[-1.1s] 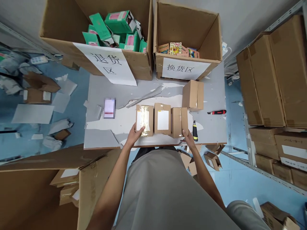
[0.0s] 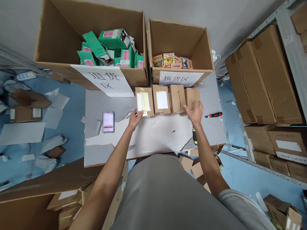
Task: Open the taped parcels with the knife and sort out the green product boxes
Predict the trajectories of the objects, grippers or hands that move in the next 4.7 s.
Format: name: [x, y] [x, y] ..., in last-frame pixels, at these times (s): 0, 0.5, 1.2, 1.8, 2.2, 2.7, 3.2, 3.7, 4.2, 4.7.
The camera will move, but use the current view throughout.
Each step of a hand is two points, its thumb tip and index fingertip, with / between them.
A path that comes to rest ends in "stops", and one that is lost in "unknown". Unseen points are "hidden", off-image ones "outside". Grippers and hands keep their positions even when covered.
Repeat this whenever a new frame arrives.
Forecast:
cardboard parcel with shiny yellow tape: [144, 102] [141, 110] [137, 122] [156, 137] [154, 139] [154, 141] [156, 141] [156, 143] [157, 140] [157, 139]
right hand: [183, 106]/[192, 101] [185, 103]/[193, 98] [178, 129]/[180, 121] [168, 146]/[167, 134] [164, 145]/[164, 136] [163, 147]/[165, 149] unknown

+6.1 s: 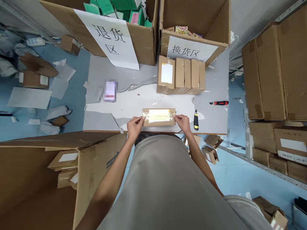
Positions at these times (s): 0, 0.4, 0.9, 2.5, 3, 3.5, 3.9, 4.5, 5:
cardboard parcel with shiny yellow tape: [159, 117] [158, 120] [169, 120] [141, 117] [151, 116] [158, 119] [159, 123] [159, 108] [159, 112]
left hand: [144, 118]/[144, 118] [142, 118]/[140, 117] [166, 128]/[167, 121] unknown
right hand: [172, 115]/[172, 118] [171, 117]/[173, 118] [185, 116]/[184, 118] [125, 124]/[122, 121] [162, 120]/[160, 117] [171, 122]/[173, 122] [170, 135]/[174, 135] [174, 103]/[176, 107] [173, 113]/[174, 118]

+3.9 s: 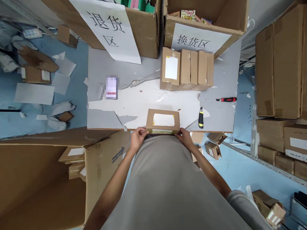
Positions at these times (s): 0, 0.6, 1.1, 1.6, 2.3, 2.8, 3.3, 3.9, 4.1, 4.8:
cardboard parcel with shiny yellow tape: [163, 121] [164, 106] [163, 111] [163, 112] [163, 112] [163, 112] [164, 113] [164, 115] [162, 114] [161, 114]
cardboard parcel with white label: [170, 69] [170, 69] [170, 69] [169, 69] [159, 67] [152, 65] stops
plain taped cardboard parcel: [189, 70] [189, 70] [189, 70] [188, 69] [179, 67] [172, 65] stops
plain taped cardboard parcel: [205, 70] [205, 70] [205, 70] [205, 69] [197, 67] [189, 67] stops
yellow and black utility knife: [201, 118] [201, 118] [201, 118] [201, 118] [201, 118] [201, 118] [196, 118] [183, 118] [184, 112] [165, 117]
left hand: [150, 131]/[145, 131] [149, 101]/[147, 101] [150, 111]/[147, 111] [164, 80]/[155, 74] [157, 76]/[153, 72] unknown
right hand: [175, 134]/[179, 134] [178, 101]/[181, 105] [177, 111]/[179, 116] [208, 83]/[213, 84] [196, 80]/[196, 80] [195, 96]/[200, 95] [195, 111]/[194, 112] [183, 111]/[181, 113] [180, 111]/[180, 109] [158, 118]/[155, 116]

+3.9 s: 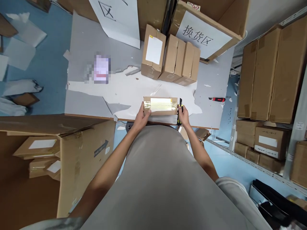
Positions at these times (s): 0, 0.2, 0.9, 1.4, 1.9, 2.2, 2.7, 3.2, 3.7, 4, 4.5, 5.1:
yellow and black utility knife: [180, 111] [182, 105] [163, 107] [163, 105] [161, 105] [162, 105] [167, 105] [191, 105] [192, 106] [191, 107] [178, 114] [178, 104]
left hand: [151, 109]/[144, 100] [149, 108]/[146, 100] [149, 108]/[149, 103] [149, 109]/[149, 103] [149, 109]/[150, 103] [149, 108]/[149, 103] [149, 107]/[148, 102] [149, 106]/[146, 102] [150, 105]/[145, 102] [147, 105]/[142, 101] [146, 106]/[140, 101] [138, 104]/[134, 100]
right hand: [180, 105]/[177, 107] [178, 104]/[177, 102] [156, 108]/[152, 106] [156, 107]/[152, 106] [154, 106]/[151, 106] [155, 106]/[151, 106] [160, 105]/[157, 108] [184, 105]/[180, 108] [185, 106]/[178, 106] [184, 108]/[178, 108] [177, 107]/[174, 108] [175, 102]/[172, 103]

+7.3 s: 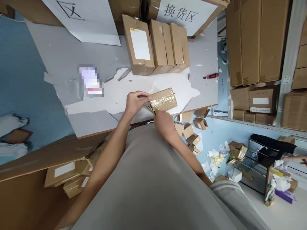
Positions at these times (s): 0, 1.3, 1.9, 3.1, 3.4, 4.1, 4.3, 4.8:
cardboard parcel with shiny yellow tape: [162, 101] [161, 100] [161, 100] [156, 102] [150, 105] [164, 101] stops
yellow and black utility knife: [154, 114] [177, 100] [177, 104] [182, 98] [167, 100] [183, 94] [170, 102] [166, 104]
left hand: [152, 98]/[150, 96] [173, 102]/[172, 97] [172, 102]/[172, 96] [162, 106]/[159, 95] [153, 109]/[149, 98] [153, 105]/[148, 99] [153, 106]/[150, 102] [154, 109]/[151, 103]
right hand: [158, 114]/[155, 114] [178, 101]/[174, 98] [181, 107]/[176, 107] [180, 96]/[178, 98] [166, 94]/[167, 98] [181, 94]/[179, 93] [170, 103]/[166, 99] [164, 105]/[161, 105]

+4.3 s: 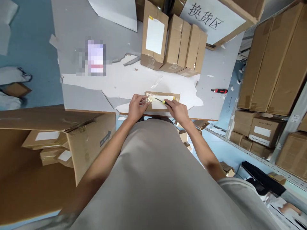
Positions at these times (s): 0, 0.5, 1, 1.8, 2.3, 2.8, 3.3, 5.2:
cardboard parcel with shiny yellow tape: [162, 102] [162, 103] [162, 103] [162, 102] [159, 102] [150, 102] [162, 101] [163, 102]
yellow and black utility knife: [167, 104] [163, 104] [165, 106] [192, 106] [194, 104] [176, 107] [181, 100] [152, 116]
left hand: [149, 103]/[148, 98] [150, 106]/[149, 99] [150, 105]/[149, 98] [148, 104]/[146, 97] [145, 102]/[142, 97] [131, 100]/[128, 96] unknown
right hand: [167, 105]/[165, 100] [160, 105]/[158, 104] [160, 105]/[156, 104] [188, 106]/[184, 106] [191, 104]/[187, 103] [169, 102]/[170, 106] [176, 98]/[176, 102] [154, 120]/[154, 120]

